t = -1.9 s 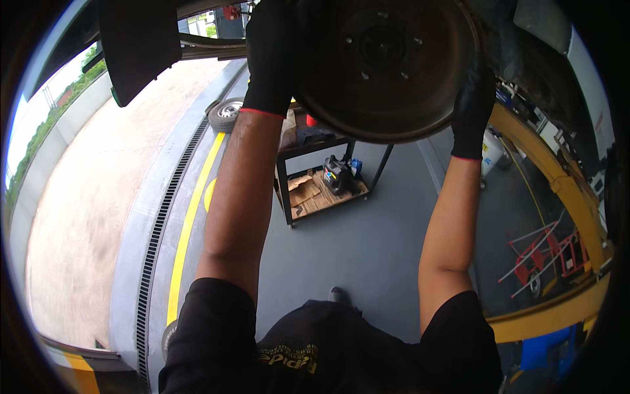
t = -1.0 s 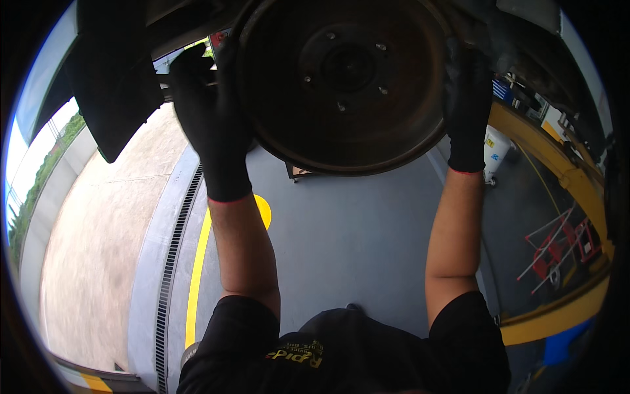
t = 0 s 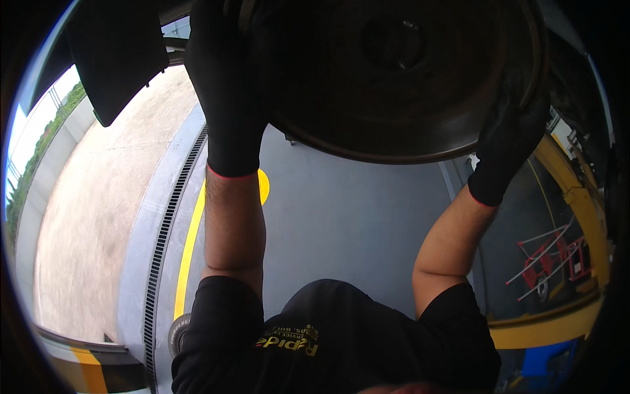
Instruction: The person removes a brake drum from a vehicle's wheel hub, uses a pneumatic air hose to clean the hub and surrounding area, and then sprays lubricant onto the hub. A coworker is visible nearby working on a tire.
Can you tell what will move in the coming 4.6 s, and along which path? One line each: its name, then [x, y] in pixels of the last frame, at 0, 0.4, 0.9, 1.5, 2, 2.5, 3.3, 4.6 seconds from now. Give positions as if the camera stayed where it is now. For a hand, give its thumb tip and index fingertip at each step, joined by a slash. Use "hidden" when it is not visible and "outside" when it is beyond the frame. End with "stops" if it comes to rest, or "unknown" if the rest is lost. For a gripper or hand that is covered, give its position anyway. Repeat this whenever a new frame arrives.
rusty round brake drum: [394, 54] [363, 185] [348, 226] [306, 263] [273, 252] [387, 249] [527, 108] [538, 120]
left hand: [276, 22]/[238, 19] [291, 178]/[275, 177] [269, 236]/[263, 230] [205, 242]/[233, 220] [253, 263]/[240, 240] [336, 247]/[337, 209] [526, 83]/[526, 79] [342, 269]/[329, 269]
right hand: [503, 76]/[518, 75] [422, 198]/[434, 201] [390, 240]/[404, 242] [293, 284]/[297, 269] [300, 272]/[307, 258] [455, 262]/[471, 255] [567, 111]/[567, 105] [450, 262]/[452, 261]

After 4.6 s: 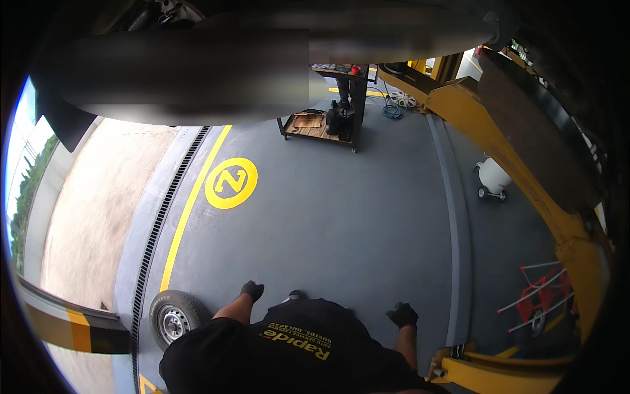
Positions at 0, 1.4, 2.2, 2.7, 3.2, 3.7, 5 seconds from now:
left hand: [268, 285]/[259, 282] [62, 201]/[62, 194] [80, 127]/[83, 117] [132, 170]/[132, 174] [148, 103]/[149, 105] [168, 105]/[167, 107] [204, 83]/[202, 84]
right hand: [391, 302]/[397, 300] [138, 205]/[142, 205] [162, 195]/[164, 198] [152, 120]/[155, 121] [169, 131]/[169, 136] [193, 95]/[193, 98] [191, 103]/[191, 107]

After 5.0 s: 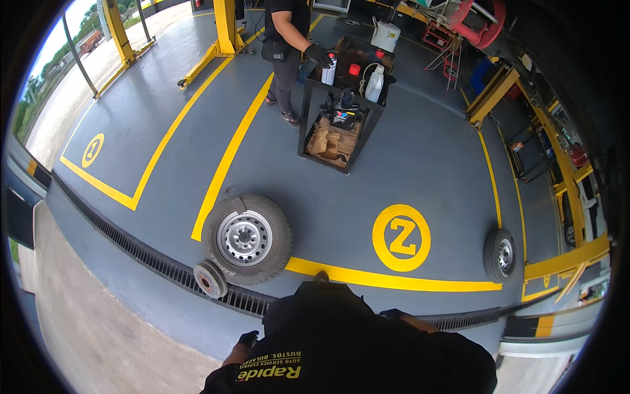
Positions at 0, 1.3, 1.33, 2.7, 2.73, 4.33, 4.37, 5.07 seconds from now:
black rolling tool cart: [346, 103] [346, 103] [346, 103] [372, 140] [372, 144] [441, 241] [443, 241] [474, 216]
aerosol spray can with red nozzle: [329, 70] [332, 66] [332, 67] [367, 154] [366, 158] [440, 283] [443, 284] [489, 251]
left hand: [260, 327]/[261, 333] [337, 75]/[331, 61] [336, 79]/[330, 64] [370, 164]/[357, 152] [369, 171]/[357, 159] [436, 296]/[440, 285] [439, 296]/[444, 284] [490, 263]/[489, 251]
right hand: [380, 311]/[378, 313] [379, 124]/[384, 116] [378, 120]/[383, 112] [416, 178]/[420, 174] [416, 186]/[421, 182] [460, 326]/[469, 319] [463, 325]/[470, 319] [513, 276]/[516, 273]

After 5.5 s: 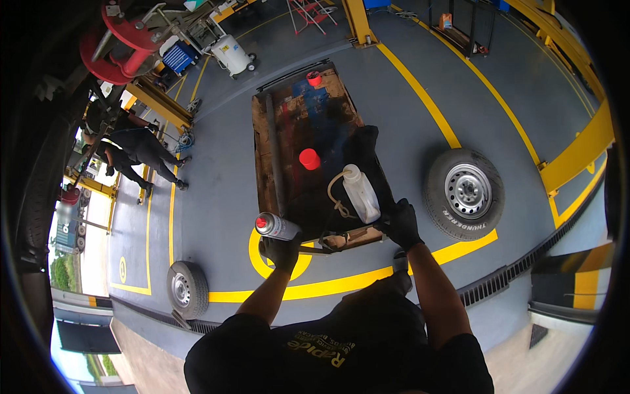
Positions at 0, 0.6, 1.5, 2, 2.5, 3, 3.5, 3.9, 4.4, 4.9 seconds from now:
black rolling tool cart: [317, 160] [317, 107] [304, 78] [304, 73] stops
aerosol spray can with red nozzle: [277, 228] [279, 147] [266, 97] [318, 15] [362, 15] [350, 6] [322, 0] outside outside outside
black cloth rag: [362, 144] [362, 144] [362, 144] [353, 110] [331, 45] [326, 31] [335, 2] [342, 2] [320, 8] [285, 1]
left hand: [298, 234]/[278, 227] [300, 153]/[285, 149] [275, 92]/[264, 97] [330, 16]/[318, 16] [338, 43]/[331, 41] [328, 31]/[322, 32] [330, 2]/[322, 5] [339, 1]/[327, 3] [311, 7]/[304, 8] [283, 5]/[282, 3]
right hand: [377, 225]/[383, 210] [375, 135]/[373, 118] [373, 46]/[372, 47] [336, 11]/[324, 13] [352, 8]/[347, 11] [343, 2]/[333, 4] outside outside outside outside

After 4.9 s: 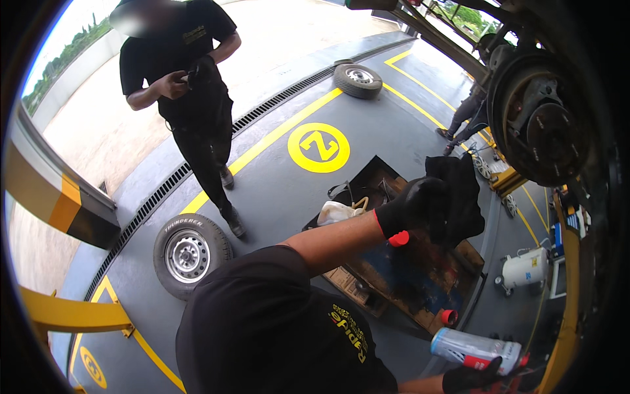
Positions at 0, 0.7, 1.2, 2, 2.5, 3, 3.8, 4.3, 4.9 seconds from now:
aerosol spray can with red nozzle: [477, 352] [449, 333] [435, 337] [413, 325] [405, 314] outside [452, 346] [448, 318] [427, 287]
black cloth rag: [456, 199] [385, 248] [390, 246] [365, 233] [358, 224] [387, 203] [418, 318] [401, 300] [393, 268]
left hand: [440, 181]/[448, 186] [369, 260]/[372, 258] [371, 251]/[382, 244] [349, 225]/[362, 224] [335, 213]/[351, 218] [403, 219]/[414, 205] [420, 311]/[436, 311] [398, 289]/[399, 297] [400, 267]/[406, 271]
right hand: [503, 345]/[525, 352] [456, 325]/[491, 310] [440, 329]/[477, 310] [418, 316]/[454, 299] [403, 305]/[444, 286] unknown

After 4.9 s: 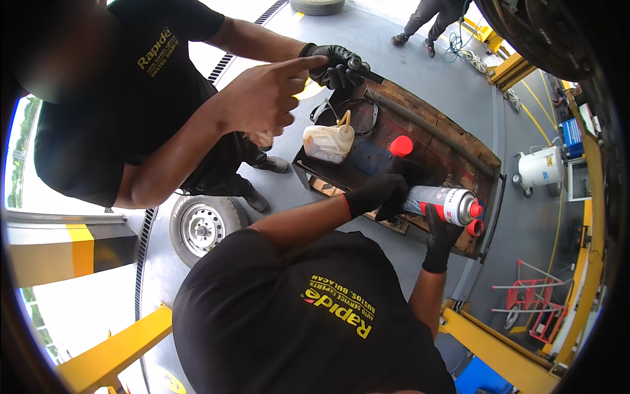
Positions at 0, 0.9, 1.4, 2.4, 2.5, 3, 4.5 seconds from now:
aerosol spray can with red nozzle: [441, 204] [417, 195] [417, 194] [417, 199] [417, 197] [417, 195] hidden
black cloth rag: [399, 185] [379, 182] [380, 181] [381, 183] [381, 183] [381, 182] [384, 191]
left hand: [405, 184]/[413, 187] [390, 192]/[386, 185] [388, 192]/[385, 184] [389, 195]/[385, 188] [389, 194]/[386, 188] [388, 192]/[385, 185] [380, 192]/[381, 180]
right hand: [427, 206]/[457, 188] [405, 197]/[422, 187] [405, 198]/[423, 186] [404, 202]/[419, 192] [402, 202]/[418, 192] [402, 202]/[418, 192] [374, 115]/[379, 87]

